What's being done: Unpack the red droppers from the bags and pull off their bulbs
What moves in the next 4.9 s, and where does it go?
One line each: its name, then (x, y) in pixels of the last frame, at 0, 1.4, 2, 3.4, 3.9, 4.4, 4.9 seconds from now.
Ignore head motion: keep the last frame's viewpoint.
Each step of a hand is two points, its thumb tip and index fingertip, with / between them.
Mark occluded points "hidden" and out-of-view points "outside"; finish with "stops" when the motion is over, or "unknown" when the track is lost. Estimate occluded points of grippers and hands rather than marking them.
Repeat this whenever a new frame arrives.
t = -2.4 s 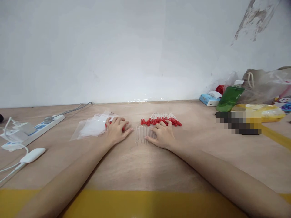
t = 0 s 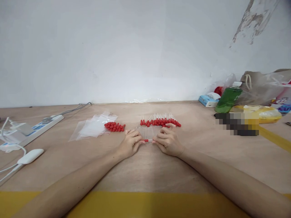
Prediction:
red rubber bulb: (145, 140) (112, 122) hidden hidden hidden hidden hidden
clear glass dropper tube: (153, 141) (149, 134) hidden hidden hidden hidden hidden
red rubber bulb: hidden hidden (143, 123) (143, 141) (128, 136) (108, 117) (109, 119)
clear glass dropper tube: hidden hidden hidden (150, 141) (157, 133) (158, 134) (154, 136)
left hand: (145, 141)/(143, 143) (118, 118)/(119, 118) (143, 122)/(140, 120) (141, 142)/(140, 143) (125, 135)/(129, 133) (109, 118)/(108, 116) (117, 115)/(116, 117)
right hand: (153, 141)/(155, 141) (146, 137)/(151, 136) (155, 133)/(157, 134) (152, 142)/(152, 143) (162, 134)/(160, 134) (159, 132)/(157, 132) (151, 141)/(153, 134)

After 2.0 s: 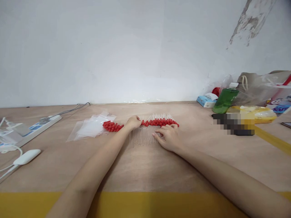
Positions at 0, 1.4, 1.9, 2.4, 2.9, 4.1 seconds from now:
red rubber bulb: (142, 123) (142, 142) (126, 136) (107, 117) (108, 119) hidden
clear glass dropper tube: hidden (148, 141) (156, 133) (156, 134) (153, 136) hidden
red rubber bulb: hidden (138, 122) (138, 122) (138, 122) (138, 122) (144, 136)
clear glass dropper tube: hidden (142, 117) (142, 117) (142, 117) (142, 117) (153, 137)
left hand: (141, 122)/(139, 120) (139, 142)/(139, 143) (123, 136)/(127, 133) (108, 118)/(106, 116) (116, 116)/(115, 117) (143, 138)/(142, 137)
right hand: (154, 134)/(156, 134) (151, 142)/(150, 143) (160, 134)/(158, 134) (157, 132)/(156, 132) (149, 141)/(151, 135) (154, 138)/(151, 133)

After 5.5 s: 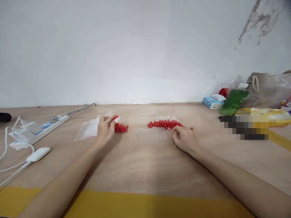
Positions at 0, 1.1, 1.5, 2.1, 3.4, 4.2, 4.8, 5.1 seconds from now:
red rubber bulb: (150, 125) (150, 125) (150, 125) (143, 122) (135, 137) (119, 117) (120, 121) hidden
clear glass dropper tube: hidden hidden (154, 119) (153, 116) (176, 134) (173, 138) (172, 137) hidden
left hand: (114, 121)/(117, 116) (139, 128)/(139, 127) (151, 123)/(148, 125) (143, 124)/(143, 120) (137, 139)/(141, 140) (120, 118)/(118, 118) (123, 117)/(123, 122) (126, 118)/(127, 120)
right hand: (176, 133)/(173, 132) (178, 126)/(180, 126) (173, 124)/(172, 128) (177, 126)/(175, 129) (179, 137)/(176, 137) (173, 136)/(172, 135) stops

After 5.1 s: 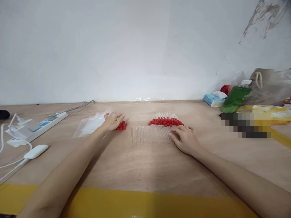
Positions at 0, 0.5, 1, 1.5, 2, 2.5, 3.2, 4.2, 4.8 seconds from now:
red rubber bulb: (150, 123) (151, 122) (144, 123) (151, 142) (138, 137) (119, 120) hidden hidden hidden
clear glass dropper tube: hidden (155, 116) (153, 117) (159, 143) (176, 135) (170, 132) hidden hidden hidden
red rubber bulb: hidden hidden hidden hidden hidden hidden hidden (166, 115) (160, 140)
clear glass dropper tube: hidden hidden hidden hidden hidden hidden hidden (160, 113) (150, 140)
left hand: (125, 115)/(126, 118) (152, 123)/(150, 121) (143, 124)/(146, 122) (152, 146)/(155, 141) (140, 138)/(142, 139) (121, 119)/(121, 119) (153, 123)/(152, 122) (145, 126)/(146, 123) (147, 140)/(150, 137)
right hand: (171, 134)/(171, 132) (173, 132)/(172, 130) (172, 132)/(174, 120) (162, 143)/(159, 142) (175, 137)/(171, 137) (171, 129)/(170, 131) (162, 139)/(163, 134) (164, 114)/(163, 115) (162, 143)/(159, 138)

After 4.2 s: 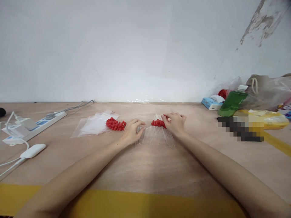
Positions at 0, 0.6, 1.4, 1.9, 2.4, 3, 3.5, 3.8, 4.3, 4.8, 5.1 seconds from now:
red rubber bulb: (166, 117) (159, 141) (172, 133) (179, 130) (176, 129) hidden hidden hidden hidden hidden hidden
clear glass dropper tube: (160, 115) (150, 141) (134, 130) (133, 134) (133, 135) hidden hidden hidden hidden hidden hidden
red rubber bulb: hidden hidden hidden hidden hidden (166, 121) (166, 118) (156, 138) (155, 144) (155, 144) (166, 135)
clear glass dropper tube: hidden hidden hidden hidden hidden hidden (157, 116) (147, 138) (148, 143) (147, 144) (140, 138)
left hand: (144, 127)/(146, 124) (146, 142)/(149, 139) (132, 133)/(137, 132) (133, 133)/(134, 133) (135, 145)/(139, 133) (134, 145)/(139, 132) (135, 137)/(139, 127) (143, 141)/(146, 136) (145, 146)/(146, 145) (144, 145)/(146, 145) (136, 138)/(138, 138)
right hand: (164, 116)/(163, 117) (161, 145)/(159, 140) (172, 134)/(171, 135) (181, 132)/(181, 132) (177, 130)/(178, 132) (164, 122)/(164, 121) (168, 118)/(165, 116) (162, 140)/(156, 138) (158, 143)/(156, 143) (160, 143)/(158, 145) (170, 135)/(168, 136)

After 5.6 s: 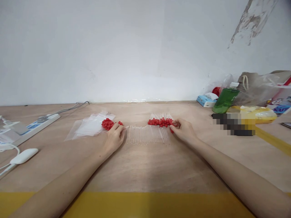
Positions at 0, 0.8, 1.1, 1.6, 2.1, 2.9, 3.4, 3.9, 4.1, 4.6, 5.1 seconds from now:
clear glass dropper tube: (126, 130) (129, 135) hidden hidden hidden hidden hidden hidden hidden hidden hidden
red rubber bulb: hidden (179, 124) (178, 123) (178, 118) (153, 139) (181, 121) (175, 128) (173, 128) (173, 128) (173, 128) hidden
clear glass dropper tube: hidden (172, 118) (171, 117) (170, 113) (145, 139) (123, 130) (127, 135) hidden hidden hidden hidden
glass dropper with red bulb: hidden hidden hidden hidden hidden hidden hidden (173, 121) (174, 121) (177, 115) (147, 138)
left hand: (123, 131)/(126, 130) (132, 137)/(131, 132) (132, 137)/(132, 131) (131, 135)/(132, 128) (142, 139)/(145, 138) (121, 132)/(125, 128) (128, 133)/(128, 132) (128, 133)/(128, 130) (128, 133)/(128, 129) (127, 133)/(127, 127) (141, 139)/(144, 136)
right hand: (173, 126)/(171, 125) (177, 126)/(176, 123) (177, 124)/(174, 122) (179, 119)/(175, 118) (155, 140)/(152, 138) (181, 124)/(181, 122) (175, 129)/(176, 129) (177, 122)/(177, 122) (175, 122)/(176, 124) (181, 117)/(180, 118) (155, 139)/(154, 138)

